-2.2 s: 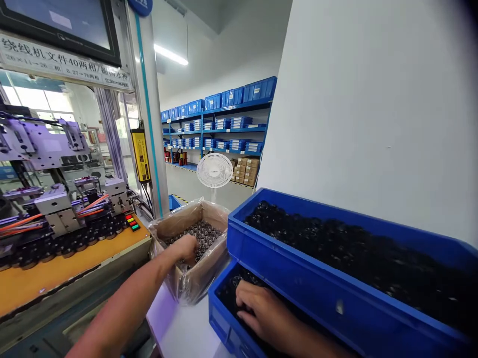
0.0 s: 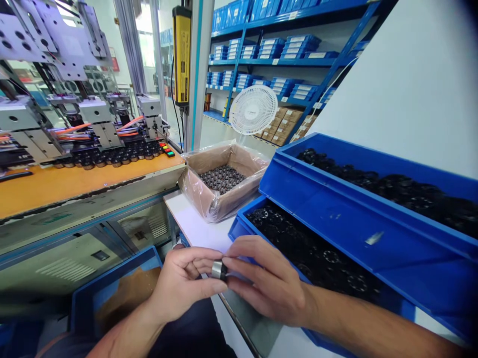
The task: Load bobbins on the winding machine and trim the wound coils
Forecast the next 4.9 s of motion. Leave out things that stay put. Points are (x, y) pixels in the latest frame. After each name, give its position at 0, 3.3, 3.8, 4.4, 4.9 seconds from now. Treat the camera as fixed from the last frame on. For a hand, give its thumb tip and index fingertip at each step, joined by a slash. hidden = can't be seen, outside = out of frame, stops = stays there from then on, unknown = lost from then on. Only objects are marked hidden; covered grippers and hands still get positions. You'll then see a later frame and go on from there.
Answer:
silver metal stator core: (217, 270) (196, 242) (224, 262) (222, 269) (228, 271)
left hand: (228, 291)/(222, 256) (209, 264)/(203, 234) (238, 282)/(231, 251) (235, 293)/(228, 257) (243, 287)/(234, 258)

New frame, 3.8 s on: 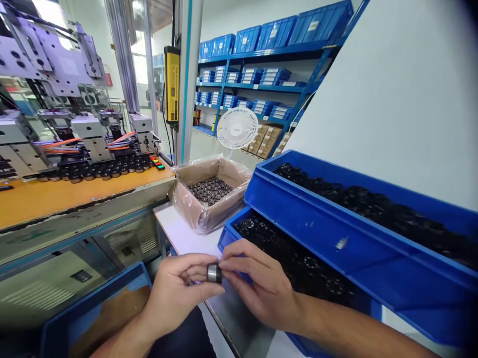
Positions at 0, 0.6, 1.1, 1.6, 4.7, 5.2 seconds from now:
left hand: (225, 292)/(218, 261) (222, 303)/(216, 267) (230, 297)/(220, 268) (219, 288)/(218, 262) unknown
right hand: (230, 272)/(220, 269) (225, 292)/(219, 275) (229, 289)/(221, 278) (225, 281)/(218, 275) unknown

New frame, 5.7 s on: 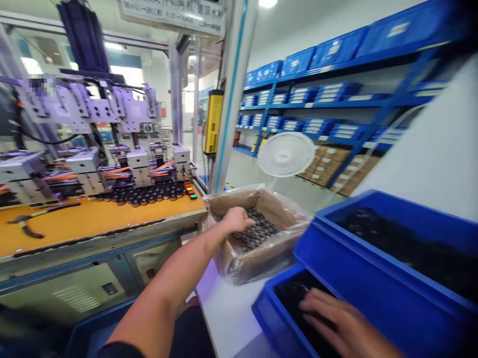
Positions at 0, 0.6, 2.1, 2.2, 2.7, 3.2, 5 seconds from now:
left hand: (263, 216)/(259, 214) outside outside outside outside outside outside/(182, 351)
right hand: (303, 308)/(299, 314) outside outside outside outside outside unknown

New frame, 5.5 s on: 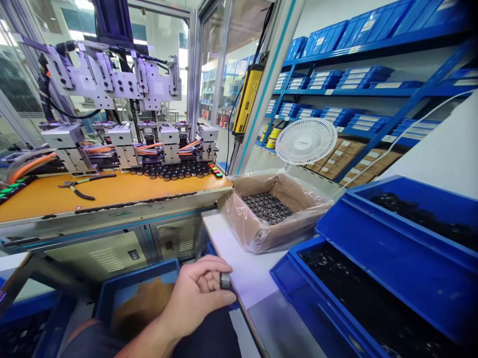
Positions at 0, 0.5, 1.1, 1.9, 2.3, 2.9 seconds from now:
silver metal stator core: (225, 280) (240, 288) (253, 309) (265, 312) (265, 316) (265, 304)
black plastic bobbin cap: hidden (354, 269) (267, 311) (270, 308) (266, 308) (265, 296)
left hand: (240, 304)/(233, 273) (251, 310)/(246, 276) (265, 333)/(265, 294) (286, 340)/(272, 292) (270, 329)/(270, 300) (264, 321)/(266, 290)

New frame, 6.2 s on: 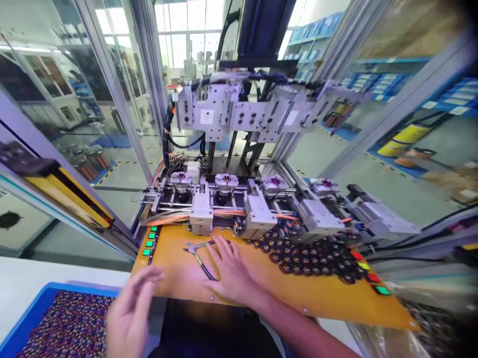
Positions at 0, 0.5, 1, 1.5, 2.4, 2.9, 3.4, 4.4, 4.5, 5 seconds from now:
black-handled cutting pliers: (197, 252) (200, 279) (236, 253) (214, 145) (195, 157) (194, 160) (211, 142) (253, 164) (253, 163) (311, 146)
right hand: (203, 282)/(206, 246) (213, 303)/(201, 274) (249, 252)/(214, 300) (226, 152)/(222, 174) (187, 169)/(192, 166) (186, 170)/(189, 166) (214, 130)/(214, 155) (238, 173)/(244, 177) (238, 172)/(243, 176) (285, 163)/(298, 163)

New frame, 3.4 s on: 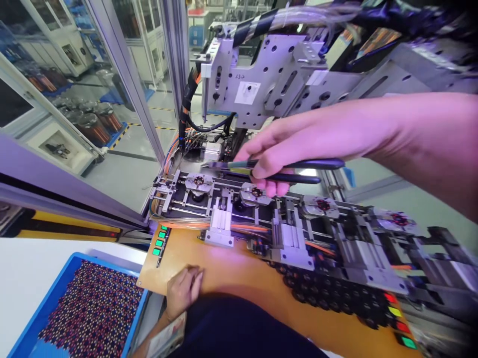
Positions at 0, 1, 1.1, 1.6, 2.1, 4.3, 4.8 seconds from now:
black-handled cutting pliers: (254, 169) (305, 197) (307, 197) (430, 198) (441, 212) outside outside
right hand: (261, 141)/(254, 189) (277, 198)/(285, 207) (278, 199)/(284, 206) (361, 205)/(386, 209) (380, 209)/(409, 220) (468, 221)/outside outside/(467, 286)

